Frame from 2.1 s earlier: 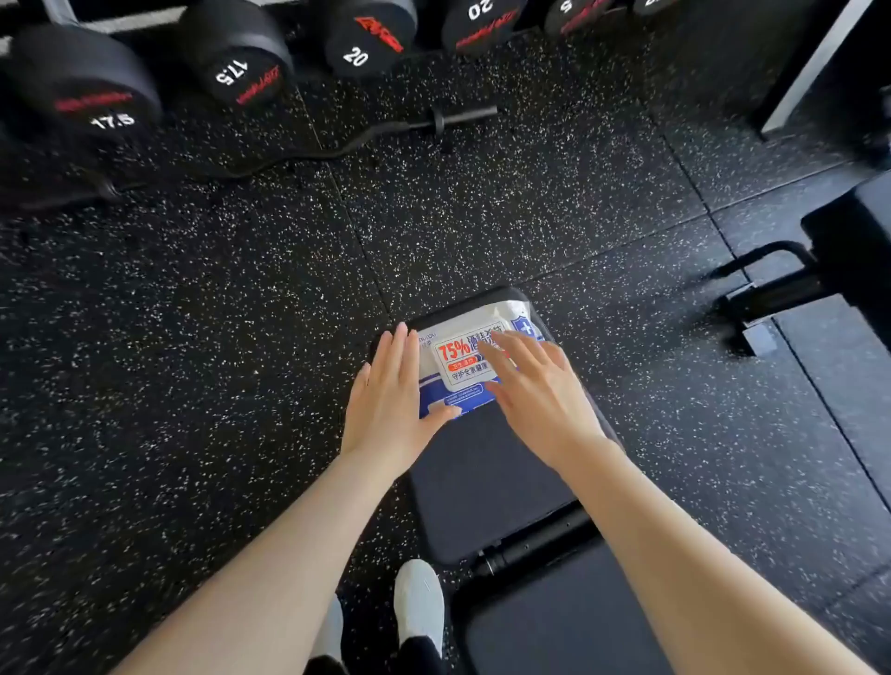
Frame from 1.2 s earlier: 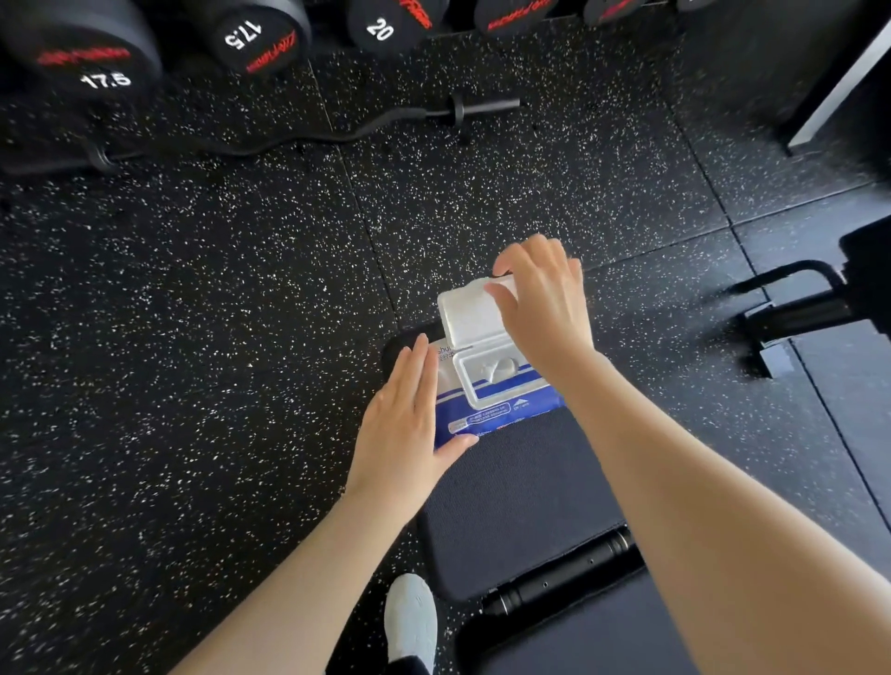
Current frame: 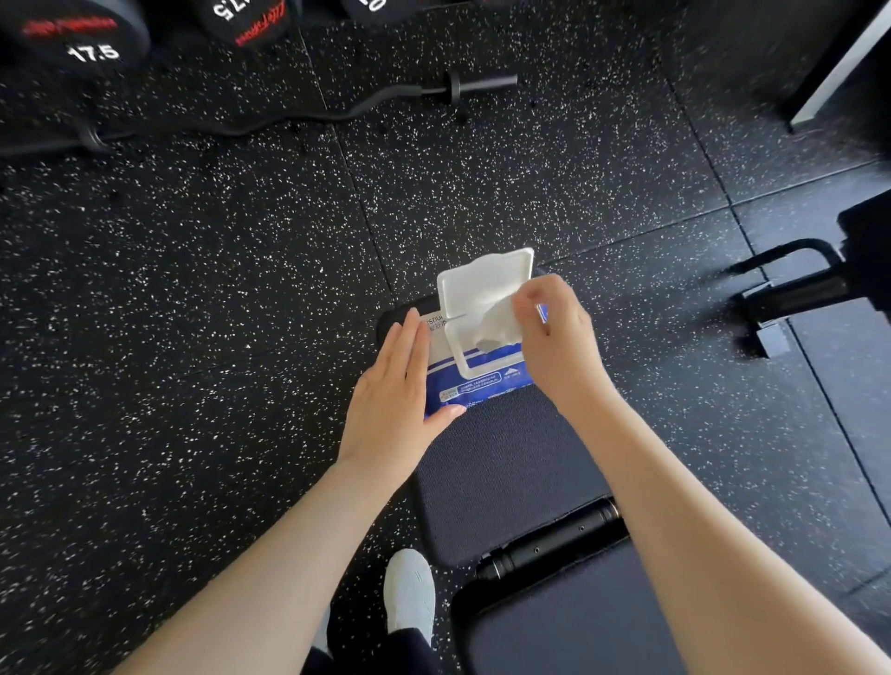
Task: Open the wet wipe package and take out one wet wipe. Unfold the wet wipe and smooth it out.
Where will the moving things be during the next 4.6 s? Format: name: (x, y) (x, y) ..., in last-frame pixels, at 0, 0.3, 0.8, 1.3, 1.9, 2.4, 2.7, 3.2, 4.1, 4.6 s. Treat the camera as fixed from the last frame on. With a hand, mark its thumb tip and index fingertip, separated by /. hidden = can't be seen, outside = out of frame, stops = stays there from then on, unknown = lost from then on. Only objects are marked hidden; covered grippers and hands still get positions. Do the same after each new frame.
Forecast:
blue and white wet wipe package with flip lid: (480, 355) (492, 347) (495, 339) (475, 351) (475, 351) (475, 351) hidden hidden hidden hidden
white wet wipe: (497, 322) (565, 295) (610, 321) (571, 310) hidden hidden hidden hidden hidden hidden
left hand: (462, 405)/(420, 319) (479, 387)/(418, 285) (520, 419)/(499, 333) (497, 337)/(494, 314) unknown
right hand: (522, 294)/(514, 301) (610, 283)/(603, 292) (659, 305)/(656, 310) (621, 289)/(613, 299) unknown

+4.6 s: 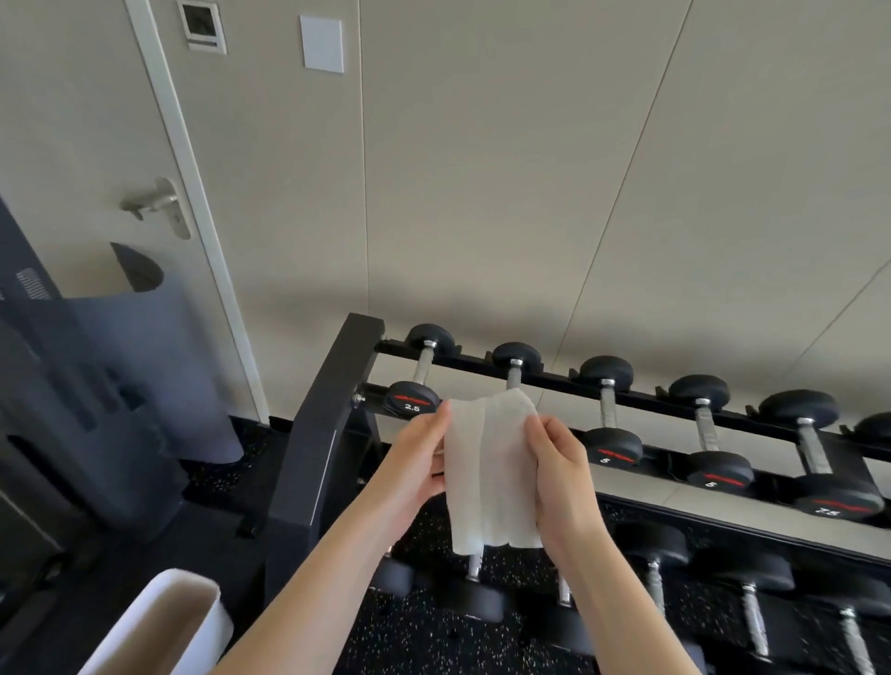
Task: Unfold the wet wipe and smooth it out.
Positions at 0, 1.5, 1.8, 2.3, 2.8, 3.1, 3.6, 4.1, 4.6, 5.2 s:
white wet wipe: (491, 470) (457, 323) (452, 337) (424, 346) (431, 339) (437, 336) (470, 362) (491, 353) (474, 359) (424, 316)
left hand: (457, 404)/(477, 415) (473, 289)/(472, 296) (434, 297)/(442, 303) (420, 304)/(426, 315) (397, 320)/(395, 322) (408, 307)/(410, 311) (439, 345)/(430, 318) (467, 333)/(464, 330) (483, 333)/(482, 335) (413, 299)/(423, 298)
right hand: (527, 418)/(508, 437) (530, 387)/(496, 364) (503, 353)/(463, 353) (454, 342)/(447, 332) (467, 334)/(466, 316) (476, 327)/(480, 326) (496, 350)/(501, 348) (523, 331)/(527, 335) (481, 323)/(484, 320) (448, 303)/(463, 293)

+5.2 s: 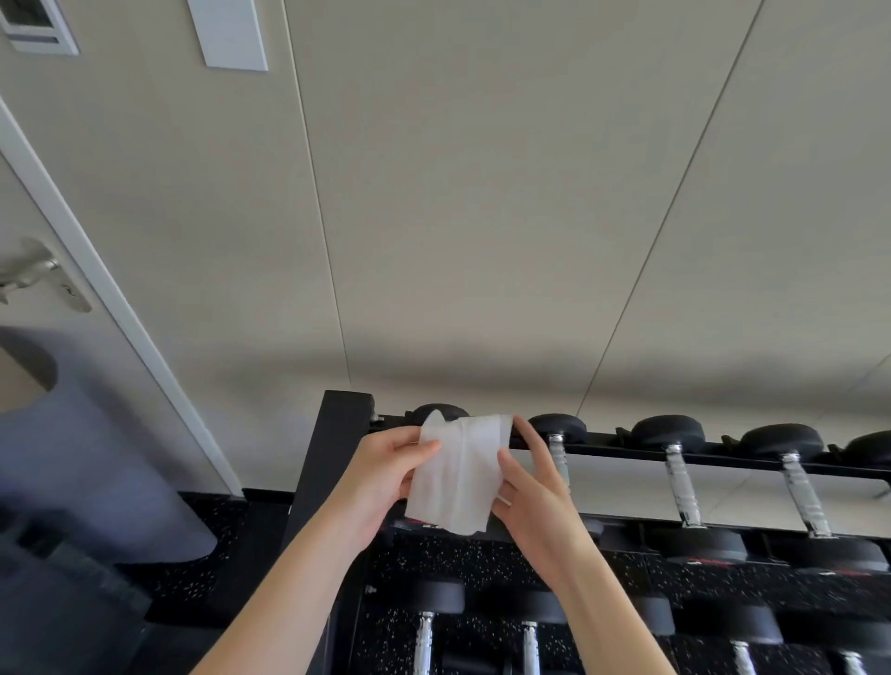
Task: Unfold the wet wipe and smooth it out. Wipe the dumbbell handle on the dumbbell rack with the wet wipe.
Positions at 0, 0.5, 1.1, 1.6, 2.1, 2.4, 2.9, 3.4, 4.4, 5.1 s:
white wet wipe: (458, 470) (437, 459) (440, 479) (489, 462) (442, 432) (441, 438) (435, 471) (444, 496) (449, 441) (448, 489)
left hand: (437, 444)/(451, 437) (410, 431)/(409, 431) (420, 460)/(417, 447) (423, 486)/(407, 483) (427, 496)/(409, 493) stops
right hand: (497, 450)/(509, 413) (453, 448)/(452, 433) (444, 458)/(449, 463) (494, 448)/(493, 452) (436, 431)/(439, 433) (439, 433)/(440, 427) (429, 463)/(428, 458) (439, 499)/(442, 498) (449, 434)/(447, 434) (445, 477)/(442, 479)

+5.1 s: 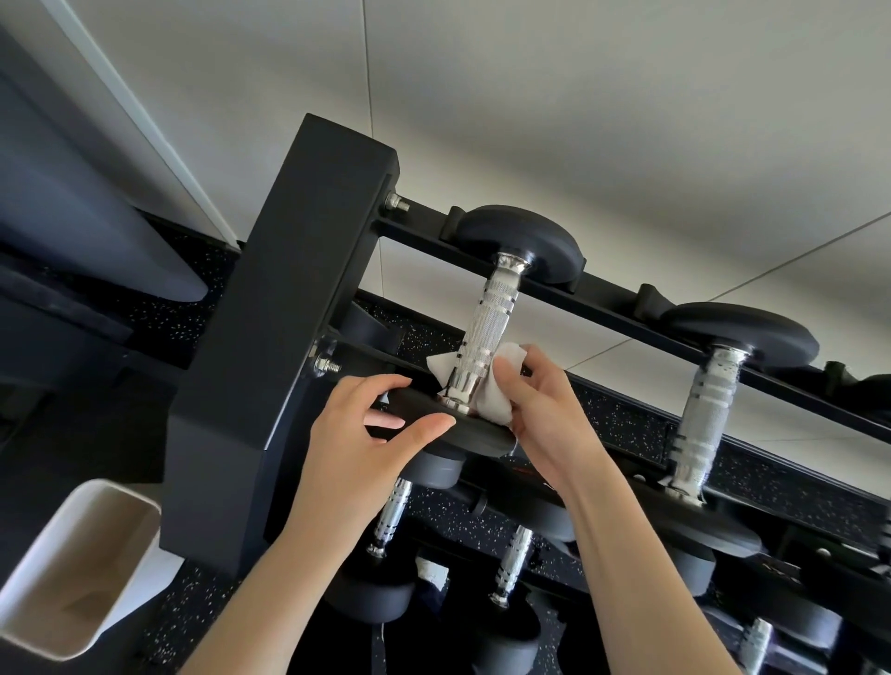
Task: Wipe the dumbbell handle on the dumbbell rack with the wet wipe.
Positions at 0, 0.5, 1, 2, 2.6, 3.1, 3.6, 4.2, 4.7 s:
white wet wipe: (490, 381) (494, 396) (450, 378) (469, 330) (499, 279) (553, 388) (847, 474) (737, 360) (700, 462)
left hand: (445, 420)/(422, 377) (461, 421)/(420, 376) (438, 417)/(416, 374) (431, 418)/(411, 374) (434, 420)/(414, 376) (478, 424)/(448, 362) (775, 559)/(712, 483) (743, 555)/(690, 505) (728, 549)/(683, 499)
right hand: (492, 360)/(484, 358) (491, 403)/(475, 391) (449, 380)/(436, 377) (445, 317)/(472, 331) (495, 286)/(499, 274) (552, 371)/(548, 367) (842, 471)/(845, 461) (746, 367)/(744, 353) (698, 458)/(700, 453)

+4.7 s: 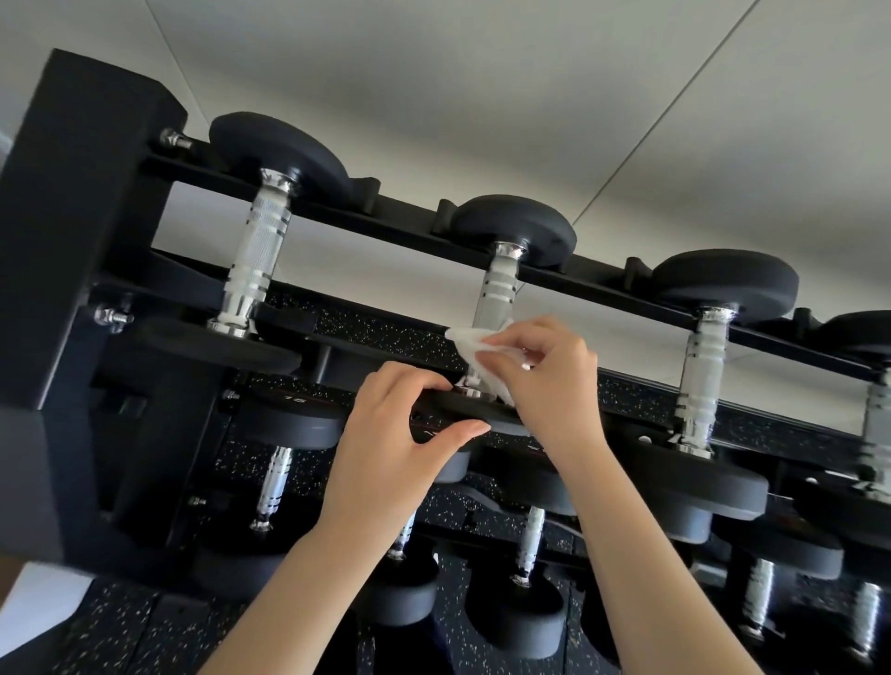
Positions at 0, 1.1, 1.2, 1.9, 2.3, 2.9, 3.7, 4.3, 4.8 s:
white wet wipe: (483, 356) (526, 273) (528, 275) (510, 308) (500, 352) (487, 380) (453, 366) (482, 260) (505, 280)
left hand: (485, 424)/(456, 389) (484, 424)/(459, 392) (483, 425)/(459, 392) (483, 423)/(461, 389) (484, 424)/(460, 391) (466, 418)/(449, 385) (442, 413)/(428, 383) stops
right hand: (481, 353)/(482, 347) (522, 268)/(527, 263) (522, 264)/(524, 263) (512, 296)/(502, 293) (502, 344)/(487, 337) (483, 384)/(483, 377) (445, 358)/(452, 361) (480, 251)/(491, 262) (503, 284)/(505, 283)

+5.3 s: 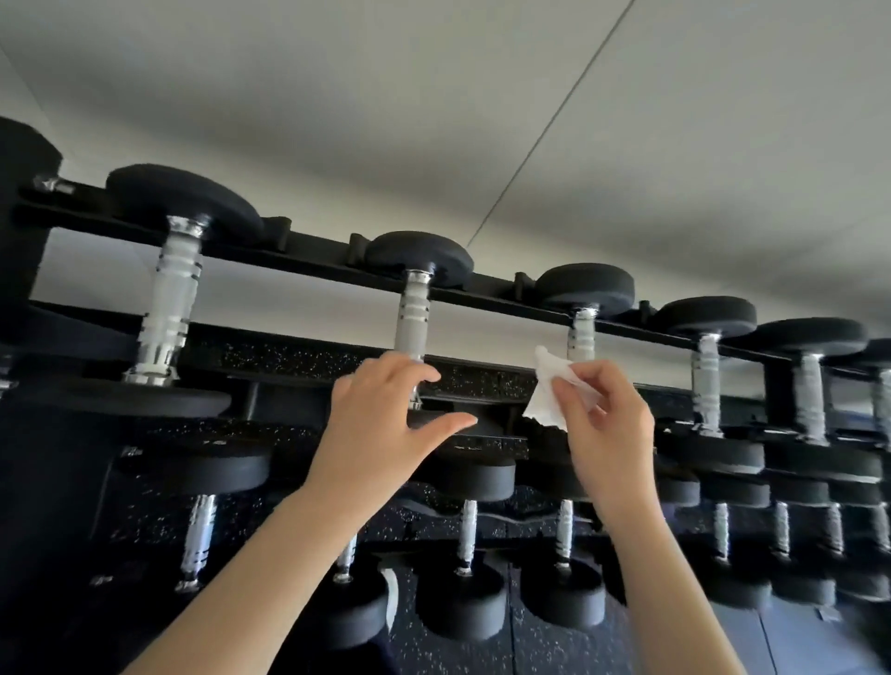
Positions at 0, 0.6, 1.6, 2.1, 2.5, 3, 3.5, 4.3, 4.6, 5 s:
white wet wipe: (554, 390) (671, 372) (577, 318) (585, 410) (597, 408) (593, 357) (592, 328) (588, 390) (601, 401) (569, 408)
left hand: (479, 416)/(444, 381) (634, 465)/(601, 424) (618, 457)/(580, 415) (619, 459)/(572, 420) (618, 459)/(573, 422) (618, 459)/(575, 423) (618, 459)/(572, 423) (619, 459)/(574, 423) (618, 460)/(574, 425) (609, 455)/(563, 421)
right hand: (556, 377)/(557, 385) (672, 367)/(674, 361) (581, 325)/(580, 319) (582, 412)/(594, 409) (593, 408)/(599, 405) (593, 353)/(594, 350) (591, 319)/(588, 321) (587, 389)/(572, 377) (603, 404)/(597, 393) (577, 408)/(574, 403)

